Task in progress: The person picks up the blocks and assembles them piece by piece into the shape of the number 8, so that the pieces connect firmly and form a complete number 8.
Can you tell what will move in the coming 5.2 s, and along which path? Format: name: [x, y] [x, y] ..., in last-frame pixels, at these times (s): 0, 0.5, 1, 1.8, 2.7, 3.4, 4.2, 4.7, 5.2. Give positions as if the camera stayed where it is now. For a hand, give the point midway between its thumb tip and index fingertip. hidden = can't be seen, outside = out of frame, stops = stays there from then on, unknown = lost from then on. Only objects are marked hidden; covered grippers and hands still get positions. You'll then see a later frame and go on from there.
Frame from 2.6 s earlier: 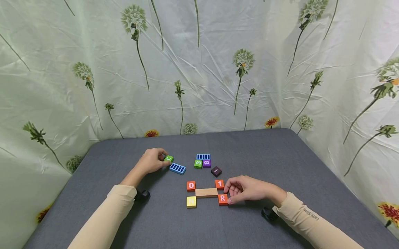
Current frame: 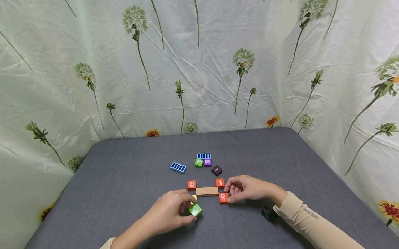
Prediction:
green letter C tile: [195, 210] [196, 219] [196, 218] [197, 213] stops
left hand: [194, 215] [196, 225] [194, 224] [193, 222] [193, 220] [195, 217] stops
right hand: [227, 198] [227, 199] [227, 199] [227, 198] [227, 198] [227, 194] [224, 168] [216, 166] [215, 166]

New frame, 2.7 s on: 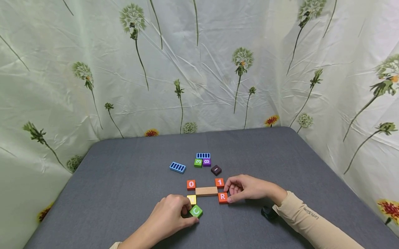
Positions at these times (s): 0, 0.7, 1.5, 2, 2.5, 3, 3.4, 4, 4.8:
right hand: [226, 198] [227, 194] [223, 168] [216, 166] [215, 166] [215, 165] [215, 165] stops

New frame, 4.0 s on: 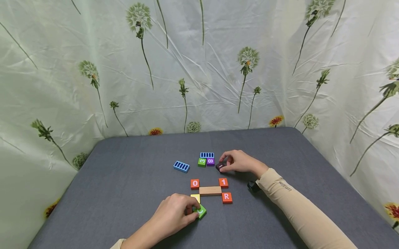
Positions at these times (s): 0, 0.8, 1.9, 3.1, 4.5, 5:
dark purple tile with white bar: [221, 166] [221, 166] [228, 171] [226, 207] [225, 216] [223, 212]
right hand: [218, 167] [219, 168] [228, 174] [225, 212] [226, 223] [225, 218]

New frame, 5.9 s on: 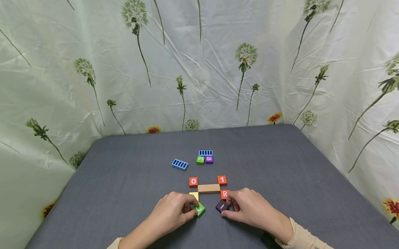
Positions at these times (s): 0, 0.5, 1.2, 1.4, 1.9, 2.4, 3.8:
right hand: [223, 213] [224, 213] [224, 212] [226, 204] [221, 180] [198, 167] [185, 165]

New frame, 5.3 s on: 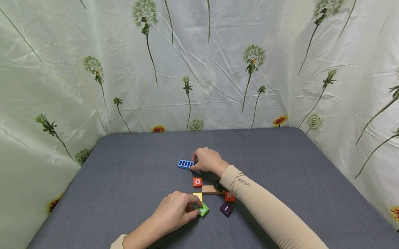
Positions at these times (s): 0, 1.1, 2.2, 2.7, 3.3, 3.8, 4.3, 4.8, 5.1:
blue striped rectangular block: [186, 164] [193, 163] [209, 167] [212, 179] [216, 193] [217, 206] [217, 220] [215, 224] [216, 224]
right hand: [190, 167] [197, 166] [215, 172] [219, 183] [225, 197] [227, 210] [225, 222] [224, 226] [221, 227]

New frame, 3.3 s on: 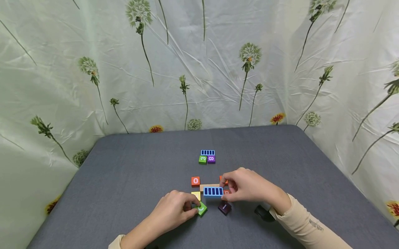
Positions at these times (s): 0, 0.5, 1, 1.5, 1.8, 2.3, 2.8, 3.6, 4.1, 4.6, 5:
blue striped rectangular block: [213, 192] [215, 204] [214, 219] [213, 223] [213, 223] [214, 220] stops
right hand: [222, 196] [224, 208] [223, 221] [221, 225] stops

